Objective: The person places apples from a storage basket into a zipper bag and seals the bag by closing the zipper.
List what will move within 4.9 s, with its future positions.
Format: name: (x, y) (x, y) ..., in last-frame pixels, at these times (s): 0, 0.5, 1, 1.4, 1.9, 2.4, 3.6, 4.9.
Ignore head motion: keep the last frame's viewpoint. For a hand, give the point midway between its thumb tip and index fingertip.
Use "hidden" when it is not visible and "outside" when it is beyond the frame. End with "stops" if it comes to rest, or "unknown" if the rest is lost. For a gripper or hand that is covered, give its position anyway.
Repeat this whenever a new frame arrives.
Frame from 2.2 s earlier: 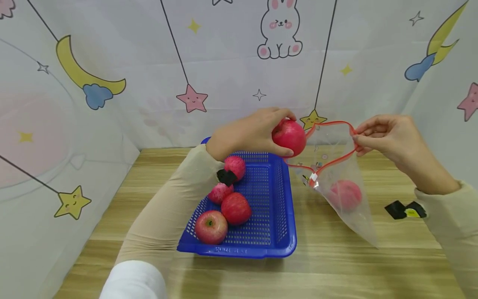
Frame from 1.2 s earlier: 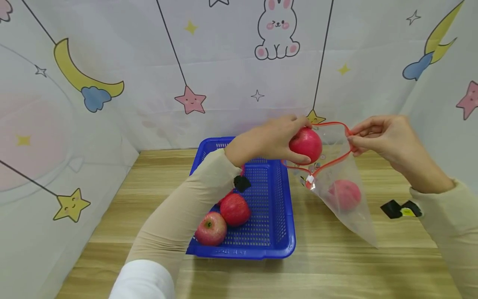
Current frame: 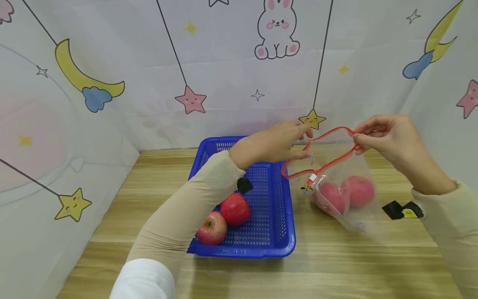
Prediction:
left hand: (306, 148) (292, 149) (275, 152) (264, 155) (256, 163) (251, 172) (243, 200) (239, 209)
right hand: (347, 137) (347, 137) (341, 140) (337, 140) (335, 141) (333, 144) (333, 144) (330, 146)

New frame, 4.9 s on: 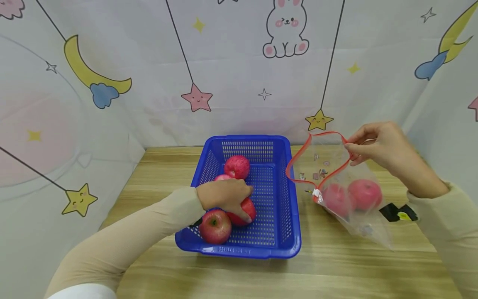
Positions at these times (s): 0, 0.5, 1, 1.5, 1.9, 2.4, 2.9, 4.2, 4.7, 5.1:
deep red apple: (240, 209) (240, 209) (241, 210) (241, 209) (243, 208) (245, 206) (246, 203) (250, 193) (251, 188) (254, 183)
left hand: (244, 209) (242, 210) (242, 210) (242, 209) (244, 207) (247, 203) (248, 200) (250, 190) (251, 185) (254, 181)

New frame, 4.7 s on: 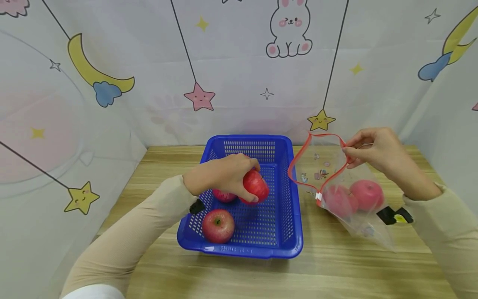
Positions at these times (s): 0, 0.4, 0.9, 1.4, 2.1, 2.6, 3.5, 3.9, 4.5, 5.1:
deep red apple: (253, 188) (256, 182) (271, 173) (291, 165) (304, 160) (316, 158) (337, 185) stops
left hand: (254, 185) (256, 180) (269, 171) (290, 164) (303, 160) (314, 152) (290, 149) (278, 153) (261, 158) (251, 163)

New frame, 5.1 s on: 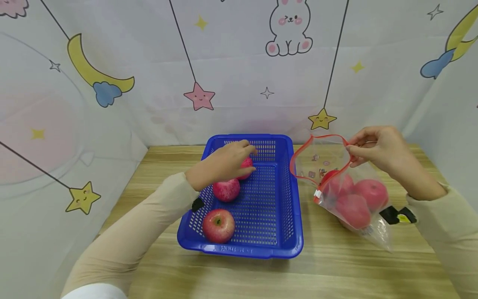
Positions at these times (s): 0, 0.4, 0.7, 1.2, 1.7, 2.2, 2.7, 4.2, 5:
left hand: (251, 162) (246, 172) (244, 179) (238, 200) (230, 214) (227, 218) (225, 223) (223, 227) (224, 220)

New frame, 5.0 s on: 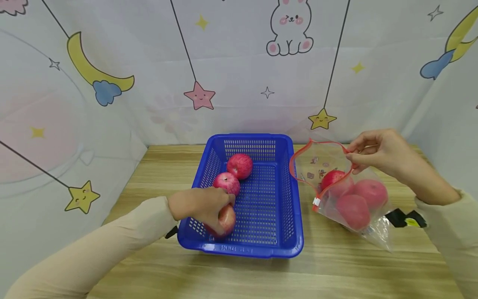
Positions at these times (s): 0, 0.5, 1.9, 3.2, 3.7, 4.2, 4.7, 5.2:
red-yellow apple: (220, 219) (227, 208) (252, 181) (299, 160) (317, 167) (324, 192) stops
left hand: (224, 220) (230, 208) (253, 181) (299, 160) (315, 167) (311, 164) (300, 161) (286, 161)

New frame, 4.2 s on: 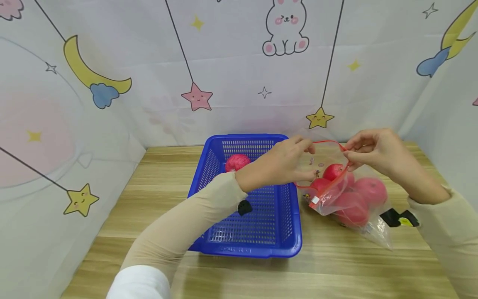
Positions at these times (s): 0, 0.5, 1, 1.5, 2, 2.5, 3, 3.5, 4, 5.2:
left hand: (308, 164) (297, 160) (283, 161) (266, 163) (248, 166) (238, 170) (235, 176) (231, 183) (230, 185) (231, 191)
right hand: (338, 155) (337, 154) (335, 155) (333, 157) (330, 160) stops

